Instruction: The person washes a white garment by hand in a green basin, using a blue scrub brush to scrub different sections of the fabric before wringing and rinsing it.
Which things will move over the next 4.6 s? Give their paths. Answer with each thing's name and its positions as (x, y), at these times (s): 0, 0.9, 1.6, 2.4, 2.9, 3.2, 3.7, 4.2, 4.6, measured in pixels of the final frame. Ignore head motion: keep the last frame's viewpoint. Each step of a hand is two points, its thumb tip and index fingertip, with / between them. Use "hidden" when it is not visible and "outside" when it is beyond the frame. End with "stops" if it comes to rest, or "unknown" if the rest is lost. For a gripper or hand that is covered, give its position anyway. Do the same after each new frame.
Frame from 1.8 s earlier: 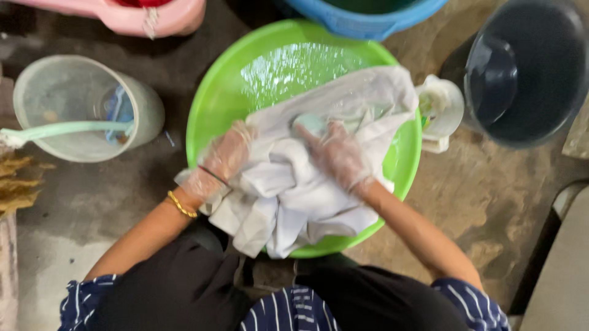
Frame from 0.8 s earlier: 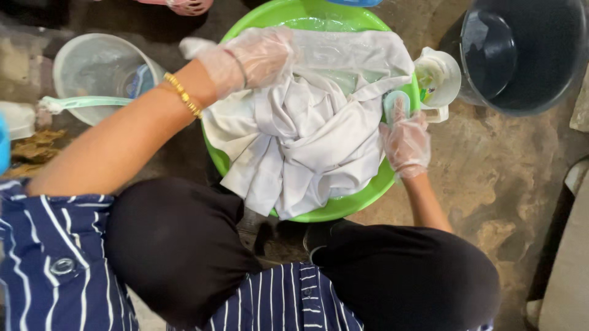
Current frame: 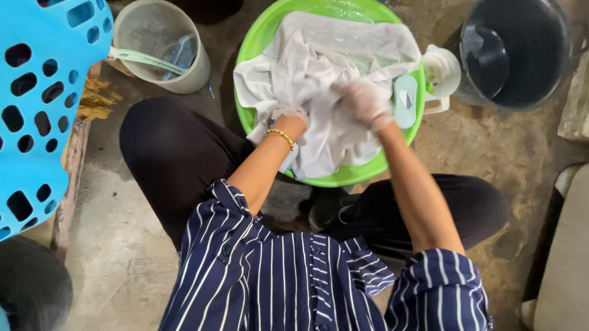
white shirt: (322, 92) (321, 94) (326, 91) (336, 92) (337, 91) (336, 85) (339, 89) (324, 93) (328, 91)
left hand: (295, 133)/(293, 127) (266, 82)/(258, 80) (292, 44)/(292, 41) (301, 155)/(295, 150) (314, 74)/(306, 63) (287, 26)/(284, 13) (315, 62)/(310, 66) (304, 103)/(304, 103) (311, 77)/(308, 70)
right hand: (337, 103)/(336, 90) (355, 150)/(354, 147) (371, 136)/(377, 114) (502, 66)/(490, 65) (496, 65)/(483, 62) (504, 66)/(494, 57) (444, 73)/(440, 62) (350, 109)/(345, 110) (358, 97)/(341, 98)

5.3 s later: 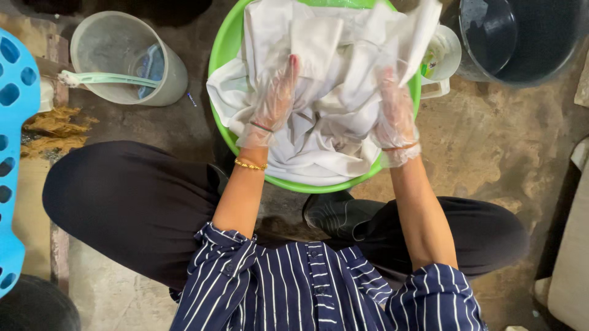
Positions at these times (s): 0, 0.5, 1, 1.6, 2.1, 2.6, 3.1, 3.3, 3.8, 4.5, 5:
white shirt: (318, 90) (313, 84) (308, 84) (310, 88) (309, 90) (309, 88) (300, 91) (301, 96) (303, 106) (298, 103) (301, 107)
light blue scrub brush: (400, 101) (400, 101) (400, 101) (400, 101) (400, 101) hidden hidden hidden outside (358, 41) (430, 24)
left hand: (283, 93)/(294, 67) (294, 72)/(293, 72) (322, 97)/(293, 58) (310, 61)/(310, 51) (317, 90)/(310, 77) (316, 92)/(309, 78) (324, 94)/(312, 79) (333, 96)/(310, 78) (330, 99)/(317, 90) (320, 114)/(314, 116) (327, 113)/(312, 113)
right hand: (378, 77)/(368, 68) (339, 109)/(354, 77) (324, 122)/(332, 102) (343, 96)/(343, 88) (354, 108)/(359, 100) (381, 96)/(414, 61) (389, 82)/(393, 73) (395, 128)/(400, 75) outside (352, 86)/(345, 63) (422, 60)/(430, 43)

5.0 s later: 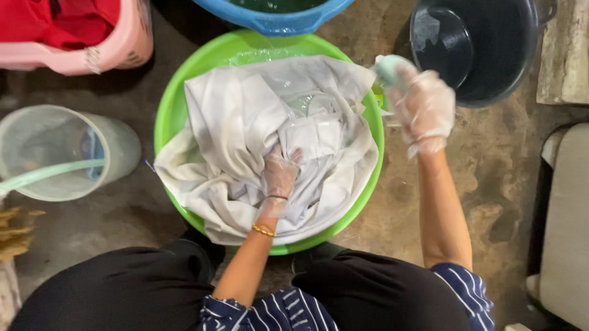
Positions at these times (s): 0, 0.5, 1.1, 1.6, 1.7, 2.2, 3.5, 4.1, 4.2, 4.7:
white shirt: (271, 147) (275, 142) (272, 143) (273, 143) (272, 140) (277, 136) (273, 136) (275, 136) (278, 129) (275, 135)
light blue scrub brush: (394, 74) (404, 73) (299, 139) (344, 98) (353, 88) (431, 113) (349, 109) (329, 122) (310, 141) (335, 114)
left hand: (299, 151)/(284, 151) (300, 152)/(290, 144) (292, 146)/(289, 151) (294, 147)/(288, 150) (301, 140)/(286, 135) (296, 140)/(279, 128) (295, 154)/(291, 151) (295, 150)/(286, 144) stops
right hand: (391, 95)/(397, 77) (405, 85)/(410, 80) (318, 134)/(307, 113) (345, 112)/(348, 85) (359, 104)/(360, 74) (427, 105)/(428, 80) (342, 126)/(339, 102) (329, 134)/(322, 107) (318, 143)/(303, 120) (331, 132)/(322, 102)

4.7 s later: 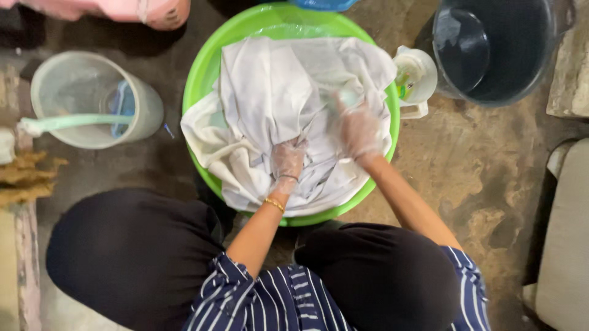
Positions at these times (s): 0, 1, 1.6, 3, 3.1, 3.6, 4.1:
white shirt: (289, 124) (292, 126) (293, 128) (326, 131) (324, 122) (301, 149) (301, 132)
light blue scrub brush: (348, 103) (340, 110) (291, 38) (317, 78) stops
left hand: (309, 140)/(300, 136) (309, 136)/(302, 132) (311, 139)/(304, 139) (253, 62)/(259, 25) (267, 73)/(274, 29) (325, 170)/(332, 147) (283, 102)/(278, 105)
right hand: (343, 121)/(336, 92) (349, 118)/(339, 91) (300, 56)/(283, 32) (451, 94)/(439, 57) (450, 88)/(439, 51) (364, 106)/(336, 100) (353, 134)/(335, 124)

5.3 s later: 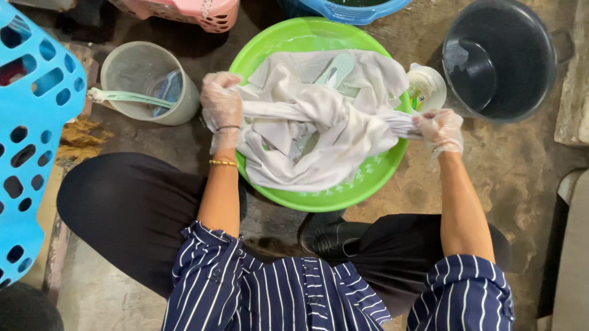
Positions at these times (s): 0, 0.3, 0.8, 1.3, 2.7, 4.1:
white shirt: (318, 120) (310, 120) (312, 112) (356, 86) (288, 129) (563, 52)
light blue scrub brush: (336, 72) (336, 72) (336, 72) hidden (356, 80) (343, 124)
left hand: (231, 89)/(238, 83) (302, 123)/(298, 86) (301, 122)/(298, 103) (330, 73)/(314, 58) (271, 130)/(249, 127) (408, 77)/(416, 75)
right hand: (414, 119)/(421, 117) (385, 112)/(387, 111) (344, 130)/(344, 113) (390, 85)/(407, 44) (370, 84)/(368, 80) outside

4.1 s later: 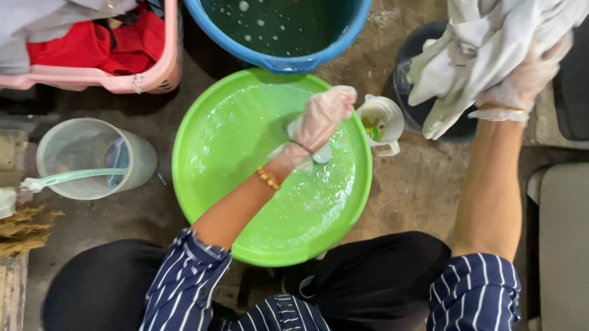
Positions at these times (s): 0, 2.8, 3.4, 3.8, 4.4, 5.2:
white shirt: (488, 51) (391, 90) stops
long white garment: hidden (172, 88) (242, 140) (232, 126) (246, 148) (237, 157)
left hand: (346, 100)/(354, 96) (83, 17)/outside (152, 45)/(145, 41) (257, 134)/(249, 114) (209, 129)/(204, 150) (249, 209)/(257, 177)
right hand: (530, 47)/(547, 39) (214, 92)/(189, 78) (301, 179)/(289, 170) (288, 123)/(266, 131) (308, 204)/(293, 168) (269, 151)/(265, 149)

